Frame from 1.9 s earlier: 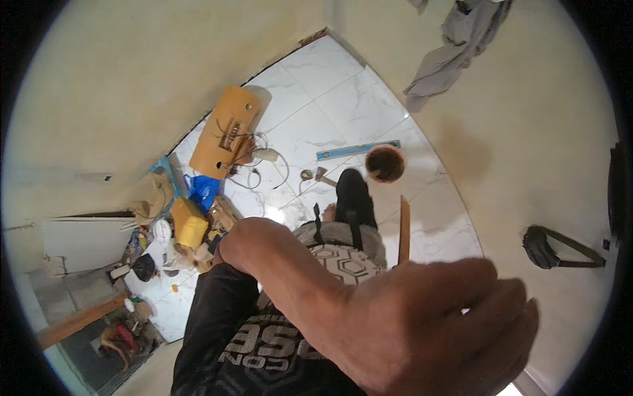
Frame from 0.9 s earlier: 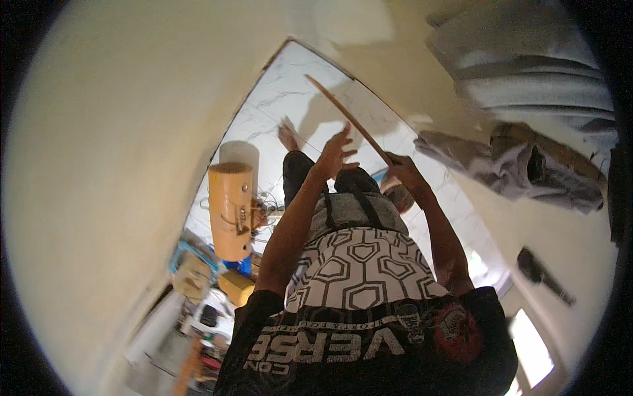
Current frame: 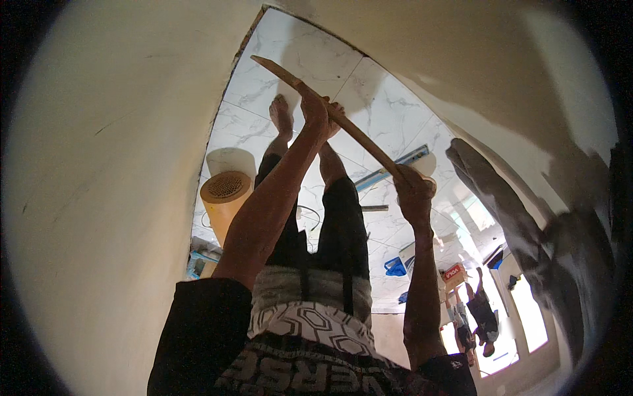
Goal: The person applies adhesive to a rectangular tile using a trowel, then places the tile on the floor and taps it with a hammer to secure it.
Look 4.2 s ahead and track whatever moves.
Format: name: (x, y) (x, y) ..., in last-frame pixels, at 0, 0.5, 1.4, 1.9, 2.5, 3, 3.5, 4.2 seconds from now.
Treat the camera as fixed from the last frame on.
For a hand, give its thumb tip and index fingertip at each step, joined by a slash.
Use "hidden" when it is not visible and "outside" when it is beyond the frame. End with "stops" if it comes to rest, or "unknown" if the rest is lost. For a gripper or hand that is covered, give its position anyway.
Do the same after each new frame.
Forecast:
rectangular marble-pattern tile with brown back: (341, 121) (328, 70) (340, 56) (348, 56) (355, 53) (372, 45) (377, 64) (372, 57)
left hand: (300, 83)/(320, 93) (315, 61)/(310, 59) (313, 30)/(321, 33) (319, 25)/(330, 28) (322, 31)/(333, 32) (332, 50)/(333, 55) (372, 68)/(379, 59) (354, 67)/(352, 43)
right hand: (395, 180)/(398, 167) (373, 107)/(374, 104) (382, 92)/(384, 87) (383, 94)/(389, 80) (399, 84)/(399, 75) (397, 60)/(400, 45) (430, 67)/(428, 48) (395, 72)/(395, 55)

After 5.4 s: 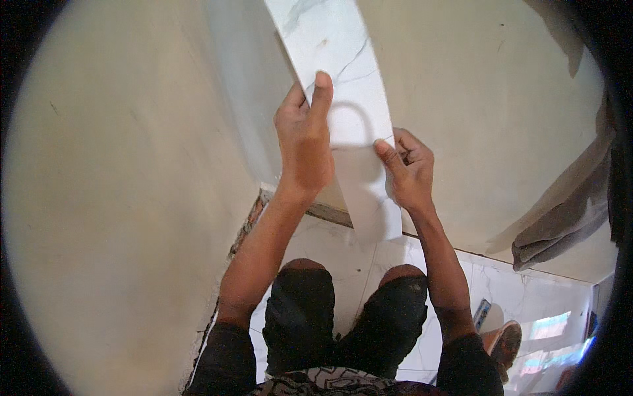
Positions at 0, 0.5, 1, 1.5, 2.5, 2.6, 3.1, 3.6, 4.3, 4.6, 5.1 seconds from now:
rectangular marble-pattern tile with brown back: (348, 99) (423, 106) (496, 158) (515, 227) (463, 261) (459, 262) (463, 297) (513, 333) (469, 377) (465, 378) (461, 355)
left hand: (331, 80)/(335, 81) (349, 188)/(357, 191) (356, 173)/(371, 195) (417, 205)/(413, 196) (431, 255)/(466, 225) (424, 256)/(457, 225) (419, 284)/(429, 285) (472, 307)/(472, 332) (468, 369)/(485, 360) (444, 360)/(464, 354) (450, 356)/(449, 353)
right hand: (377, 145)/(375, 137) (445, 128)/(435, 124) (510, 179)/(504, 170) (546, 259)/(534, 246) (468, 272)/(470, 265) (461, 272)/(462, 265) (492, 352)/(501, 347) (505, 337)/(527, 327) outside/(488, 385) outside/(482, 387) (477, 372)/(473, 358)

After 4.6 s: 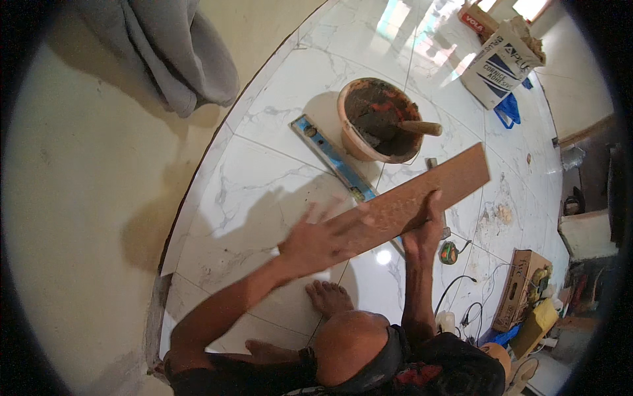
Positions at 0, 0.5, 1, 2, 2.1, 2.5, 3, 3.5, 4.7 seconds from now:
rectangular marble-pattern tile with brown back: (396, 211) (354, 208) (313, 215) (293, 195) (297, 191) (319, 176) (328, 165) (332, 169) (331, 169)
trowel with wooden handle: (399, 125) (399, 125) (399, 125) (399, 125) (399, 125) (386, 175) (396, 155) (389, 158) (396, 175)
orange bucket of mortar: (379, 121) (379, 121) (379, 121) (377, 161) (387, 160) stops
blue spirit level: (351, 181) (351, 181) (350, 181) (386, 232) stops
left hand: (346, 247)/(351, 213) (341, 247)/(341, 229) (311, 240)/(313, 224) (288, 238)/(293, 224) (293, 231)/(297, 217) (315, 206)/(312, 194) (322, 194)/(321, 182) (331, 185)/(329, 176) (332, 185)/(332, 177)
right hand: (443, 196)/(425, 182) (396, 184)/(371, 175) (377, 221)/(384, 199) (396, 202)/(393, 205) (417, 202)/(430, 200) (391, 184)/(395, 177) (413, 163)/(415, 166) (401, 163)/(401, 162) (411, 184)/(410, 183)

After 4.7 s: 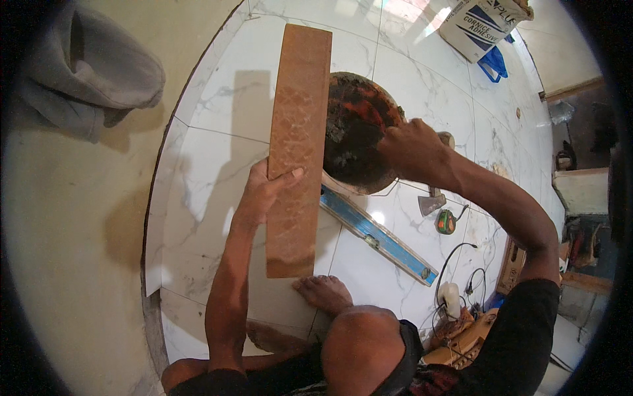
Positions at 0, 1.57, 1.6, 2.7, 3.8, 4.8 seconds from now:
rectangular marble-pattern tile with brown back: (298, 150) (297, 158) (296, 161) (301, 184) (307, 181) (312, 155)
trowel with wooden handle: (378, 147) (422, 137) (432, 134) (386, 90) (425, 149) (373, 153)
left hand: (301, 169)/(301, 158) (303, 173)/(303, 162) (301, 177)/(301, 164) (293, 222)/(301, 197) (307, 203)/(306, 181) (318, 169)/(318, 155)
right hand: (397, 155)/(396, 154) (432, 158)/(438, 155) (440, 158)/(444, 155) (396, 135)/(397, 110) (416, 189)/(419, 173) (388, 145)/(390, 140)

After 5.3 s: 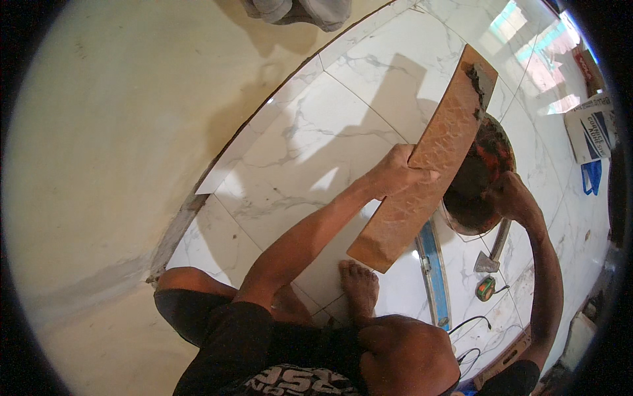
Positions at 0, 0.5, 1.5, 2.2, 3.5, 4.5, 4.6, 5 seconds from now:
rectangular marble-pattern tile with brown back: (433, 163) (423, 164) (440, 184) (427, 145) (436, 161) stops
trowel with wooden handle: (485, 193) (494, 197) (493, 176) (514, 184) (478, 186) (487, 171) (495, 168) (481, 179)
left hand: (436, 175)/(439, 164) (427, 172)/(429, 160) (443, 191)/(445, 171) (431, 157)/(429, 135) (437, 174)/(437, 156) stops
right hand: (488, 199)/(495, 192) (509, 218)/(512, 230) (489, 219)/(498, 207) (517, 233)/(521, 220) (490, 206)/(487, 200) (493, 200)/(507, 199) (498, 203)/(515, 206) (493, 198)/(490, 183)

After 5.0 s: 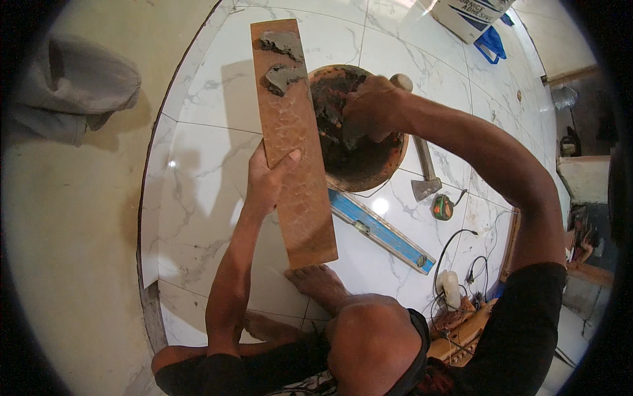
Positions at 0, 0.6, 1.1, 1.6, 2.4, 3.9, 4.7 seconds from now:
rectangular marble-pattern tile with brown back: (294, 142) (295, 139) (302, 137) (299, 136) (286, 135) (278, 141) (271, 128)
trowel with wooden handle: (352, 124) (352, 132) (377, 126) (395, 107) (357, 122) (327, 150) (398, 133)
left hand: (298, 152)/(291, 133) (303, 150)/(296, 132) (307, 147)/(301, 129) (284, 136)/(295, 129) (253, 116)/(279, 125) (237, 101)/(271, 106) (240, 112)/(262, 111)
right hand: (375, 132)/(366, 120) (387, 141)/(371, 136) (393, 149)/(399, 143) (428, 149)/(427, 136) (374, 160)/(376, 144) (388, 172)/(391, 193) (426, 150)/(435, 150)

